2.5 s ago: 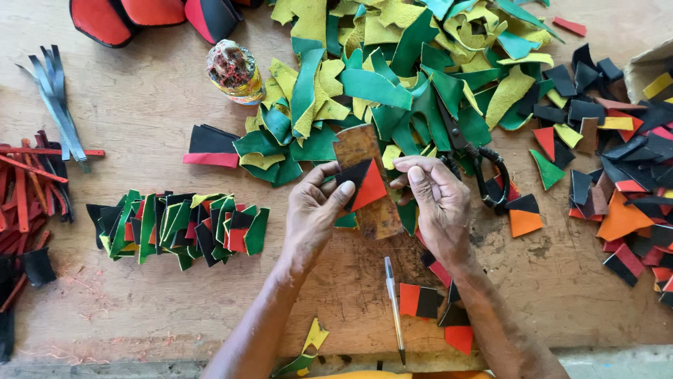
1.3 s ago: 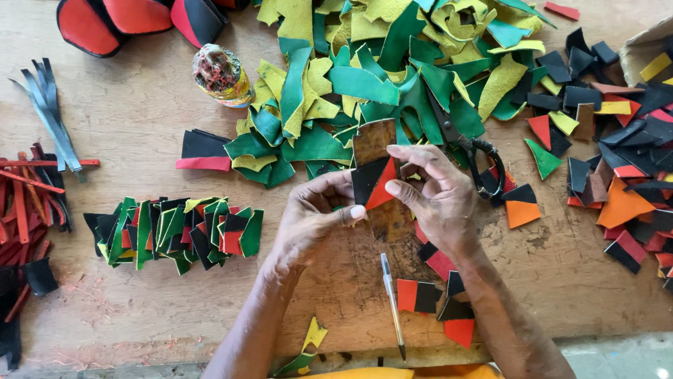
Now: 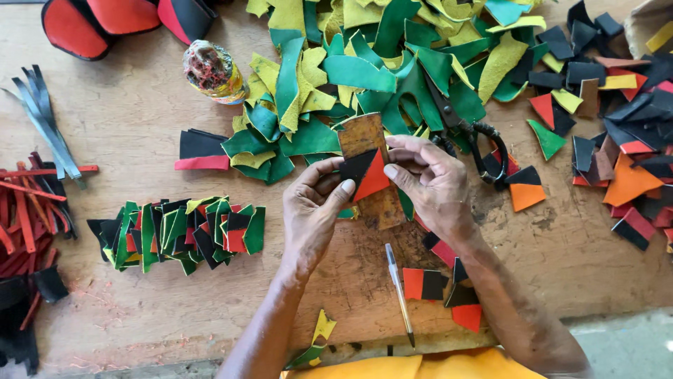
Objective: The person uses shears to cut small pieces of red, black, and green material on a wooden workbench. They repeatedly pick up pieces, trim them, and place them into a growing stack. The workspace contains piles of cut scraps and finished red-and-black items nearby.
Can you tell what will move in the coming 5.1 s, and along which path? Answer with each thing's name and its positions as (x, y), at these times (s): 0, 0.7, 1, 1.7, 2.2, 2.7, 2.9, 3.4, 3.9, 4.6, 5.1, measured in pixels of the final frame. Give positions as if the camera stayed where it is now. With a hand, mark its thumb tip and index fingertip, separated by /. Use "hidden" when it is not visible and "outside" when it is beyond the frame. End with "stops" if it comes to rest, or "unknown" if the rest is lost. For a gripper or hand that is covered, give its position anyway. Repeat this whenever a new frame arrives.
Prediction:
left hand: (350, 182)/(347, 160) (308, 163)/(343, 156) (353, 183)/(347, 157) (364, 172)/(362, 153) (366, 188)/(366, 153) (354, 176)/(354, 152) (353, 176)/(357, 154) (353, 181)/(356, 158) (352, 178)/(354, 155) (360, 185)/(360, 158) (365, 191)/(365, 158)
right hand: (387, 171)/(389, 138) (386, 170)/(390, 140) (384, 171)/(388, 144) (370, 190)/(378, 148) (394, 169)/(396, 166) (404, 154)/(402, 154) (396, 169)/(397, 148) (393, 169)/(396, 153) (405, 155)/(394, 151) (382, 174)/(378, 144) (373, 191)/(372, 156)

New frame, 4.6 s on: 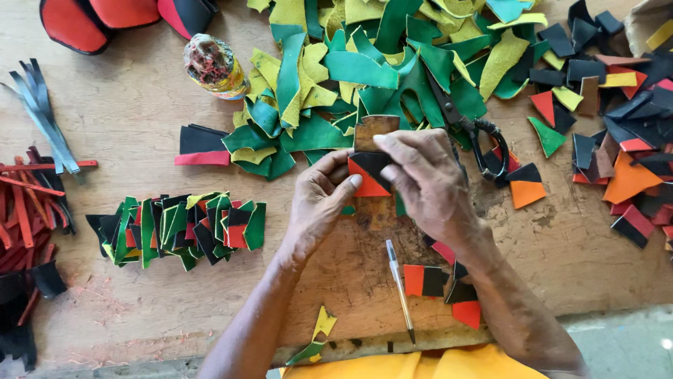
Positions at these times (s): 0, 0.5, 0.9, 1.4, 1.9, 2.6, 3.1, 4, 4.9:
red-and-black leather patch: (370, 175) (372, 176) (361, 165) (356, 161) (349, 165) (350, 160) (351, 163) (346, 153) (346, 155)
brown rectangular template board: (375, 171) (380, 171) (367, 163) (356, 159) (350, 167) stops
black-handled shears: (461, 124) (461, 124) (461, 124) (458, 125) (463, 130) (537, 151) (520, 160) (448, 213) (405, 217)
left hand: (358, 180)/(358, 153) (363, 186)/(363, 153) (352, 175)/(341, 144) (349, 167)/(348, 153) (361, 173)/(323, 132) (347, 163)/(325, 140) (345, 165)/(324, 139) (336, 146)/(326, 137) (364, 172)/(352, 140)
right hand: (381, 168)/(376, 138) (372, 185)/(370, 149) (417, 141)/(409, 131) (448, 176)/(467, 146) (476, 165)/(485, 152) (545, 191)/(565, 167) (505, 205)/(551, 170) (437, 256)/(428, 227) (389, 257)/(390, 224)

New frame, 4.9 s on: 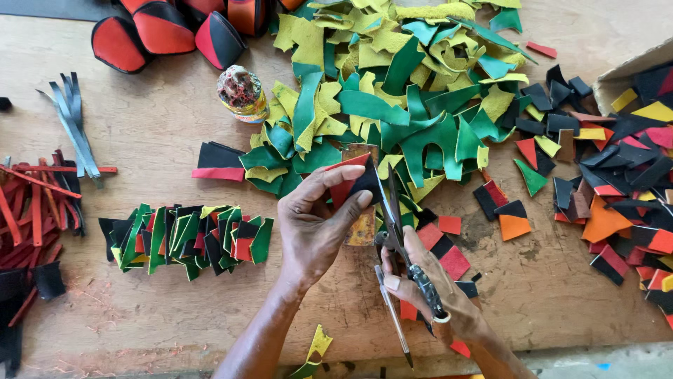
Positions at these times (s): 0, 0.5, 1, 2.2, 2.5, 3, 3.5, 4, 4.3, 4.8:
red-and-black leather patch: (353, 182) (354, 184) (357, 185) (372, 197) (340, 197) (343, 197) (349, 197) (353, 197) (352, 196) (345, 203)
black-handled shears: (400, 242) (393, 242) (394, 243) (432, 225) (468, 203) (467, 196) stops
left hand: (369, 197)/(360, 169) (369, 199)/(362, 168) (373, 201)/(364, 169) (376, 206)/(378, 179) (334, 208)/(345, 199) (319, 207)/(336, 189) (343, 196)/(342, 176) (347, 204)/(337, 186) (344, 203)/(339, 178) (354, 206)/(349, 190)
right hand: (385, 278)/(386, 249) (377, 277)/(383, 253) (380, 271)/(387, 256) (414, 244)/(433, 242) (464, 232)/(485, 217) (370, 206)/(380, 199) (368, 197)/(368, 189) (372, 191)/(378, 193) (371, 193)/(376, 192) (364, 199)/(372, 200)

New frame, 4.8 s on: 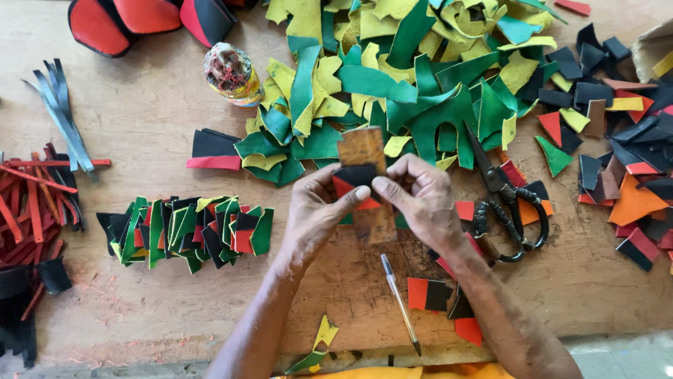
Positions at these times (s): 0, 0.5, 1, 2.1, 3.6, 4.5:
red-and-black leather patch: (357, 186) (356, 188) (305, 166) (345, 183) (323, 172) (333, 173)
brown rectangular template board: (367, 185) (368, 188) (317, 158) (371, 175) (343, 161) (364, 164)
left hand: (367, 190)/(362, 171) (365, 190)/(360, 171) (309, 164)/(302, 148) (354, 186)/(353, 163) (331, 172)/(324, 152) (339, 173)/(331, 150)
right hand: (379, 182)/(387, 183) (377, 185)/(383, 188) (454, 134)/(450, 135) (411, 163)/(423, 131) (406, 219)/(413, 186) (434, 107)/(436, 98)

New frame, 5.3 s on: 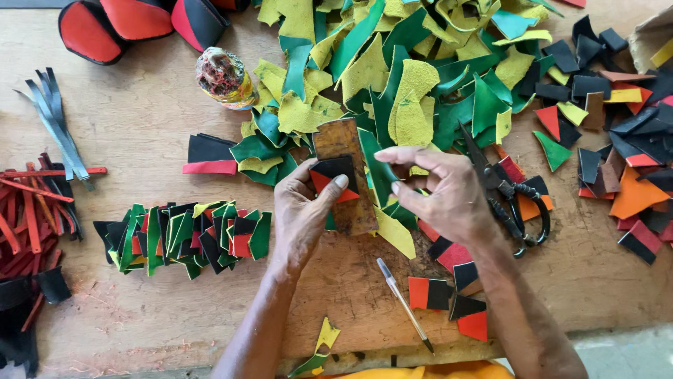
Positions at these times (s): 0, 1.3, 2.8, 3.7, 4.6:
red-and-black leather patch: (334, 179) (333, 191) (329, 194) (334, 189) (341, 181)
brown rectangular template board: (345, 177) (343, 187) (342, 190) (360, 185) (360, 185)
green leather strip: (373, 163) (358, 174) (359, 184) (360, 179) (371, 168)
left hand: (345, 179)/(337, 164) (357, 189)/(348, 166) (354, 190)/(347, 167) (357, 190)/(350, 163) (341, 174)/(330, 168)
right hand: (395, 187)/(384, 156) (373, 199)/(368, 173) (374, 191)/(379, 164) (370, 194)/(374, 183) (387, 182)/(392, 171)

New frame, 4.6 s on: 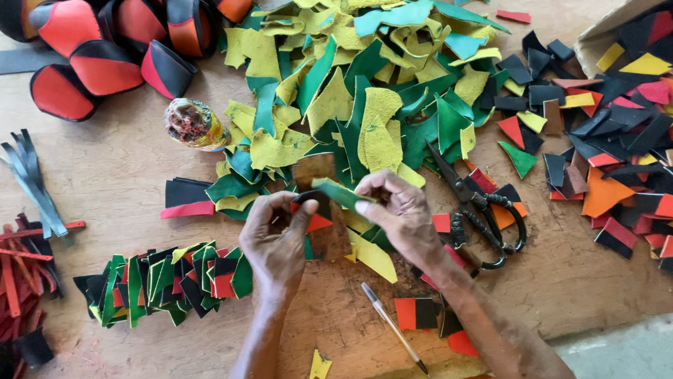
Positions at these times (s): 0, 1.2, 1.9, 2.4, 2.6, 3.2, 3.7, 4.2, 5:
red-and-black leather patch: (312, 211) (422, 182) (357, 239) (310, 258) (319, 268) (316, 272) (321, 278) (324, 277) (324, 274)
green leather strip: (341, 195) (444, 179) (361, 230) (324, 253) (321, 251) stops
left hand: (311, 204)/(300, 199) (437, 183)/(431, 172) (358, 227)/(355, 218) (319, 255)/(317, 243) (319, 257)/(303, 241) (302, 253)/(296, 236) (307, 247)/(306, 247) (313, 251)/(308, 241) (312, 252)/(308, 229)
right hand: (358, 207)/(361, 196) (496, 104)/(488, 104) (375, 222)/(373, 206) (332, 273)/(339, 243) (330, 253)/(331, 242) (324, 254)/(317, 238) (321, 253)/(323, 244) (323, 248)/(323, 243) (327, 247)/(323, 237)

